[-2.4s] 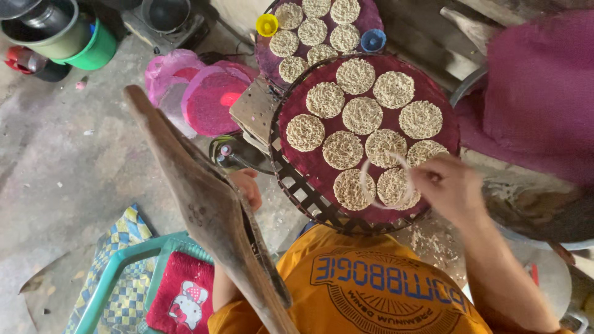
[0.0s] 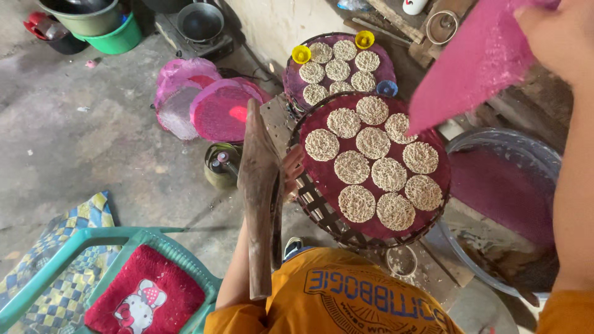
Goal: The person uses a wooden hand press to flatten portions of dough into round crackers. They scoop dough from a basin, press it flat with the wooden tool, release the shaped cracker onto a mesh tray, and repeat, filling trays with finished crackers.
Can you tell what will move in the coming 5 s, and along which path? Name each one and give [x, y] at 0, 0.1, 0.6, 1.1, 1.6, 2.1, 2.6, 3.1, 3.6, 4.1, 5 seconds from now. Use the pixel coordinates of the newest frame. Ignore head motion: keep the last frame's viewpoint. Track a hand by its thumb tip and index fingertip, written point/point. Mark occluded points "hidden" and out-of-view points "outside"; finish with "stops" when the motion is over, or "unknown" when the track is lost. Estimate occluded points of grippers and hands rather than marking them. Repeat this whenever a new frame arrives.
wooden press half with plunger: [257, 190] [260, 186] [262, 181] [258, 193] [269, 201] [264, 199] [254, 199] [259, 193] [233, 198] [233, 199] [336, 168]
wooden press half with dough barrel: [278, 209] [279, 205] [278, 194] [275, 202] [286, 217] [283, 215] [272, 216] [278, 209] [255, 209] [257, 218] [321, 185]
white plastic ring mold: [401, 261] [401, 261] [401, 261] [401, 261] [401, 261] [401, 261] [401, 261] [401, 261] [401, 263] [425, 267] [364, 220]
round magenta mesh sheet: hidden hidden [371, 143] [363, 153] [364, 168] [372, 167] stops
left hand: [274, 148]/[285, 128] [275, 152]/[279, 127] [273, 148]/[266, 128] [287, 162]/[286, 146] [284, 158]/[262, 130] [291, 163]/[264, 135] [281, 168]/[251, 145] [272, 159]/[250, 140] [256, 161]/[224, 137] [269, 190]/[266, 173] [342, 186]/[335, 165]

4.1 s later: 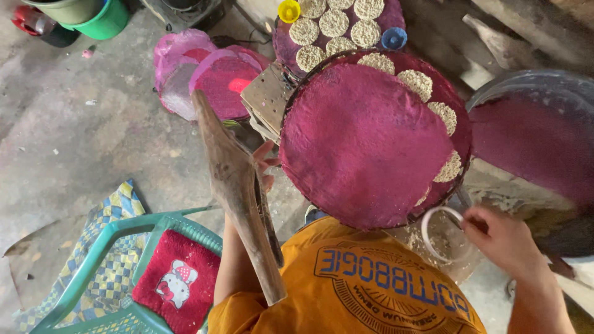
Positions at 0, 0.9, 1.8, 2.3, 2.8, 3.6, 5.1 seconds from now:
wooden press half with plunger: [234, 186] [337, 141] outside [489, 194] [425, 200] [427, 206] [474, 207]
wooden press half with dough barrel: [261, 202] [323, 160] [451, 153] [401, 162] [349, 179] [363, 196] [489, 178]
white plastic ring mold: [445, 234] [367, 201] stops
wooden spatula: [555, 262] [555, 262] [555, 262] [510, 236] [540, 223] [495, 242] outside
portion of beige dough: hidden hidden hidden hidden hidden [462, 209] [533, 171]
left hand: [269, 172]/[265, 153] [347, 160]/[337, 137] [475, 181]/[494, 148] [434, 173]/[443, 148] [373, 177]/[370, 150] [379, 195]/[381, 165] [494, 180]/[494, 164]
right hand: [455, 221]/[458, 216] [414, 150]/[428, 111] outside [502, 224]/[503, 225] [519, 222]/[518, 223] [470, 224]/[473, 232] outside

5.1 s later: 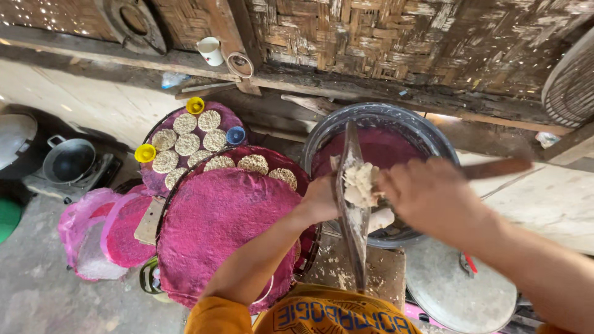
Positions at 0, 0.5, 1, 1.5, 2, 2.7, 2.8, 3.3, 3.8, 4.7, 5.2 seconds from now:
wooden press half with plunger: [357, 227] [356, 222] [351, 222] [352, 226] [349, 229] [348, 223] [349, 221] [379, 198] [368, 211] [327, 236] [276, 215]
wooden press half with dough barrel: [353, 199] [350, 194] [343, 191] [359, 190] [338, 182] [350, 181] [351, 179] [359, 166] [358, 171] [229, 195] [246, 235]
wooden spatula: [445, 176] [434, 165] [427, 156] [450, 168] [461, 153] [445, 159] [435, 162] [422, 180] [416, 176] [419, 250] hidden
portion of beige dough: [362, 184] [363, 183] [352, 170] [364, 180] [346, 171] [352, 172] [354, 171] [357, 147] [357, 152] [225, 196] hidden
left hand: [354, 200]/[351, 187] [351, 196]/[345, 181] [345, 185]/[342, 173] [358, 199]/[350, 180] [342, 183]/[341, 162] [349, 186]/[346, 167] [350, 187]/[348, 169] [357, 160]/[352, 141] [360, 168]/[358, 159] [251, 186]/[265, 159] [256, 249]/[248, 228]
right hand: [404, 191]/[391, 176] [437, 169]/[452, 159] [440, 168]/[438, 161] [406, 175]/[415, 169] [438, 156]/[452, 146] [396, 177]/[400, 167] [387, 179]/[386, 172] [414, 165]/[423, 158] [407, 181]/[412, 175] [366, 236]/[323, 224] [289, 270]/[279, 209]

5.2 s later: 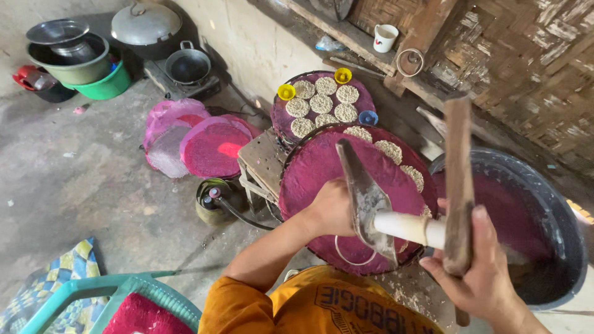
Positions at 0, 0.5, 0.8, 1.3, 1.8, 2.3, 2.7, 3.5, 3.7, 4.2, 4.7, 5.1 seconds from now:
wooden press half with plunger: [457, 209] [399, 214] [426, 216] [427, 237] [404, 233] [420, 231] [399, 244] [374, 209] [300, 216] [243, 228] [247, 226] [335, 193]
wooden press half with dough barrel: [368, 209] [369, 219] [378, 219] [389, 243] [373, 239] [395, 238] [373, 245] [346, 203] [279, 219] [276, 236] [282, 243] [313, 204]
white plastic ring mold: [355, 246] [355, 246] [355, 246] [355, 246] [355, 246] [355, 246] [355, 246] [355, 246] [360, 249] [348, 233] [328, 226] [317, 221]
left hand: [370, 225]/[375, 204] [362, 234]/[364, 220] [362, 229]/[390, 183] [334, 141]/[380, 134] [319, 145]/[353, 139] [344, 143]/[373, 148] [326, 149]/[353, 158] [365, 227]/[359, 204] [314, 223]/[309, 196] [258, 206]/[259, 185] [261, 211]/[260, 190] [320, 213]/[312, 186]
right hand: [425, 260]/[481, 205] [391, 268]/[414, 208] [462, 291]/[404, 257] [471, 277]/[432, 284] [435, 267]/[417, 262] [455, 280]/[437, 277] [436, 296]/[426, 276] [416, 253]/[388, 237] [379, 236]/[382, 232] [364, 222]/[370, 223] [340, 213]/[351, 215] [369, 209]/[338, 226]

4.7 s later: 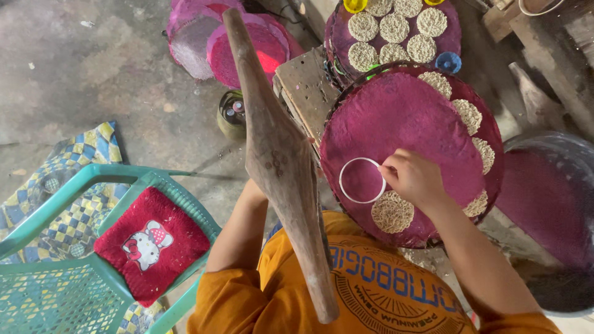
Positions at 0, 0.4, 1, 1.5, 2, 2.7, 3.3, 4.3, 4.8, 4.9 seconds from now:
wooden press half with plunger: [278, 162] [386, 150] [416, 165] [382, 150] [399, 167] [445, 128] outside [513, 221] [484, 209] [484, 213]
wooden press half with dough barrel: [314, 190] [356, 155] [386, 168] [358, 159] [373, 169] [420, 133] [490, 226] [439, 153] [415, 144] [413, 148]
wooden spatula: hidden hidden hidden hidden hidden hidden hidden [480, 275] [512, 281] [516, 279]
portion of beige dough: hidden hidden hidden hidden hidden hidden hidden hidden [490, 241] [475, 241]
left hand: [298, 151]/[300, 124] [361, 166]/[361, 134] [323, 64]/[367, 56] [296, 50]/[334, 49] [315, 76]/[344, 87] [417, 151]/[426, 120] [442, 213]/[450, 208] [469, 159]/[475, 132] [438, 152]/[440, 126] [436, 156]/[437, 129]
right hand: [378, 168]/[389, 173] [426, 181]/[376, 185] [448, 182]/[428, 210] [414, 174]/[408, 194] [434, 194]/[433, 215] [459, 181]/[440, 185] [589, 272]/outside [467, 260]/[466, 259] [506, 289]/[505, 272] [512, 295]/[506, 274]

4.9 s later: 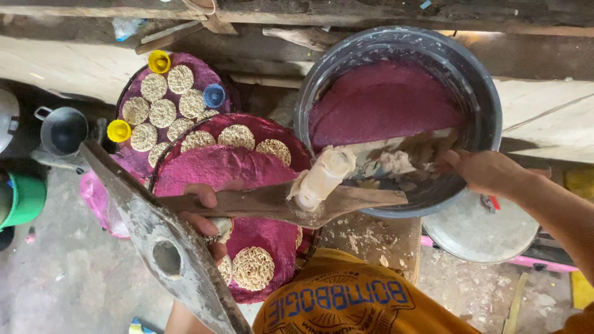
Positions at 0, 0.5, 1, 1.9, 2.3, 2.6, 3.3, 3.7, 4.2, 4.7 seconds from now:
wooden press half with plunger: [304, 202] [304, 205] [299, 211] [354, 218] [352, 199] [359, 201] [365, 196] [366, 190] [356, 199] [370, 163]
wooden press half with dough barrel: [167, 256] [170, 265] [163, 276] [361, 171] [339, 145] [353, 146] [344, 132] [345, 128] [361, 143] [349, 101]
wooden spatula: [450, 160] [437, 166] [426, 181] [464, 146] [447, 165] [458, 146] [436, 97] [439, 101] [409, 136] [396, 45]
portion of beige dough: [394, 162] [377, 175] [380, 170] [384, 160] [337, 136] [351, 144] [345, 117] [344, 108] [363, 133] [345, 80]
left hand: [196, 235]/[190, 205] [193, 243]/[188, 212] [180, 246]/[175, 213] [365, 193]/[362, 160] [350, 149]/[338, 124] [359, 153]/[353, 129] [338, 138]/[333, 119] [337, 141]/[329, 117] [359, 146]/[354, 125] [337, 113]/[328, 98]
right hand: [459, 176]/[441, 162] [420, 173]/[420, 169] [395, 186]/[402, 185] [469, 169]/[448, 140] [445, 176]/[442, 159] [460, 160]/[455, 144] [461, 108]/[466, 82] [469, 110]/[459, 82] [398, 156]/[416, 140] [423, 102]/[421, 89]

